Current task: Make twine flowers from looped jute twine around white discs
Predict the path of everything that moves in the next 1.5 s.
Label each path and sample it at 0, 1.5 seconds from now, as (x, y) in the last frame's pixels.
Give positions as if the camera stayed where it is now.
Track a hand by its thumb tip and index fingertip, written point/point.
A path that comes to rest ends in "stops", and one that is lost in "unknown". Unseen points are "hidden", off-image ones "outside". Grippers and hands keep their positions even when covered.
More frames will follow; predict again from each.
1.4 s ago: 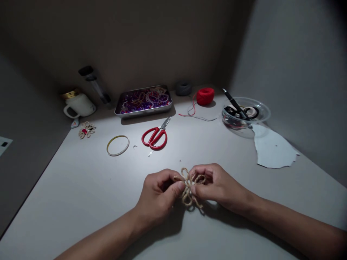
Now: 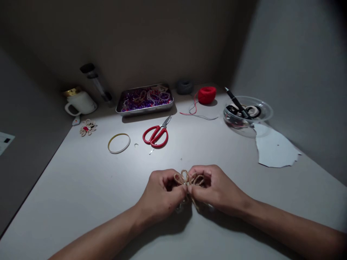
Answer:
jute twine flower with white center: (188, 186) (185, 178)
left hand: (187, 189)/(184, 192) (174, 173)/(171, 166)
right hand: (191, 191)/(190, 189) (192, 180)/(192, 179)

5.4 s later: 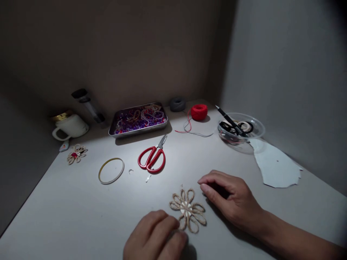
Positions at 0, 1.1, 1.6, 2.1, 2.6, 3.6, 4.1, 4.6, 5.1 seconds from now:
jute twine flower with white center: (187, 209) (187, 209) (187, 209) (187, 209) (187, 209) (187, 209) (188, 215) (203, 213) (204, 212)
right hand: (204, 186)/(200, 190) (195, 222)/(180, 187) (184, 219)/(171, 190) (198, 206)/(187, 178) (211, 216)/(200, 223) (213, 204)/(200, 204) (210, 195)/(195, 173) (211, 233)/(192, 182) (211, 222)/(193, 180)

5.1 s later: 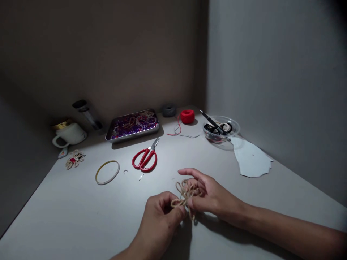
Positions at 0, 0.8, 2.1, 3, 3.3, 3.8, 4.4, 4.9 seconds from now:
jute twine flower with white center: (187, 199) (189, 207) stops
left hand: (186, 206)/(181, 213) (185, 208)/(181, 217) (188, 210)/(185, 215) (187, 209)/(184, 216) (184, 207)/(181, 214) (184, 210)/(184, 217) (187, 209)/(185, 217) (191, 211)/(188, 217)
right hand: (191, 206)/(179, 174) (186, 214)/(178, 179) (186, 213)/(178, 179) (190, 212)/(179, 178) (191, 209)/(181, 177) (192, 205)/(184, 177) (192, 208)/(184, 180) (192, 211)/(183, 182)

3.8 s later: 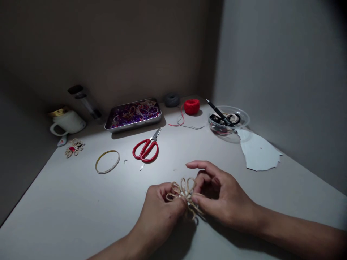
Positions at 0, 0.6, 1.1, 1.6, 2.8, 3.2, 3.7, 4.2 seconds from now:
jute twine flower with white center: (187, 197) (188, 197) (190, 197) (189, 196) (189, 197) (189, 196) (177, 191) (177, 193)
left hand: (186, 202)/(185, 208) (189, 201)/(186, 208) (193, 203)/(189, 209) (189, 199)/(185, 208) (186, 199)/(184, 208) (189, 200)/(187, 206) (176, 191)/(169, 170) (165, 195)/(170, 186)
right hand: (194, 196)/(186, 168) (194, 199)/(186, 172) (194, 202)/(185, 174) (194, 204)/(184, 173) (194, 202)/(185, 172) (194, 201)/(185, 172) (193, 187)/(185, 174) (189, 180)/(186, 177)

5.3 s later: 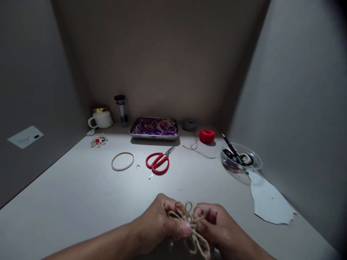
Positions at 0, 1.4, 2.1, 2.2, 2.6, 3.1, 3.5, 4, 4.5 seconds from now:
jute twine flower with white center: (191, 225) (191, 219) (190, 218) (190, 217) (192, 214) (190, 214) (185, 210) (182, 212) (182, 212)
left hand: (197, 234)/(193, 238) (196, 226)/(198, 233) (197, 225)/(190, 233) (199, 223)/(191, 232) (195, 209)/(186, 220) (189, 206)/(185, 215) (177, 203)/(176, 202) (167, 192)/(171, 185) (164, 195)/(171, 197)
right hand: (194, 223)/(197, 227) (195, 203)/(196, 218) (192, 221)/(196, 224) (193, 217)/(197, 223) (194, 212)/(197, 223) (194, 216)/(193, 223) (198, 205)/(194, 205) (197, 207)/(191, 207) (200, 204)/(195, 206)

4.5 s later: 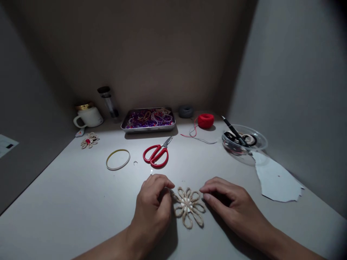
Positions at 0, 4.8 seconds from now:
right hand: (205, 194)/(200, 197) (166, 156)/(163, 158)

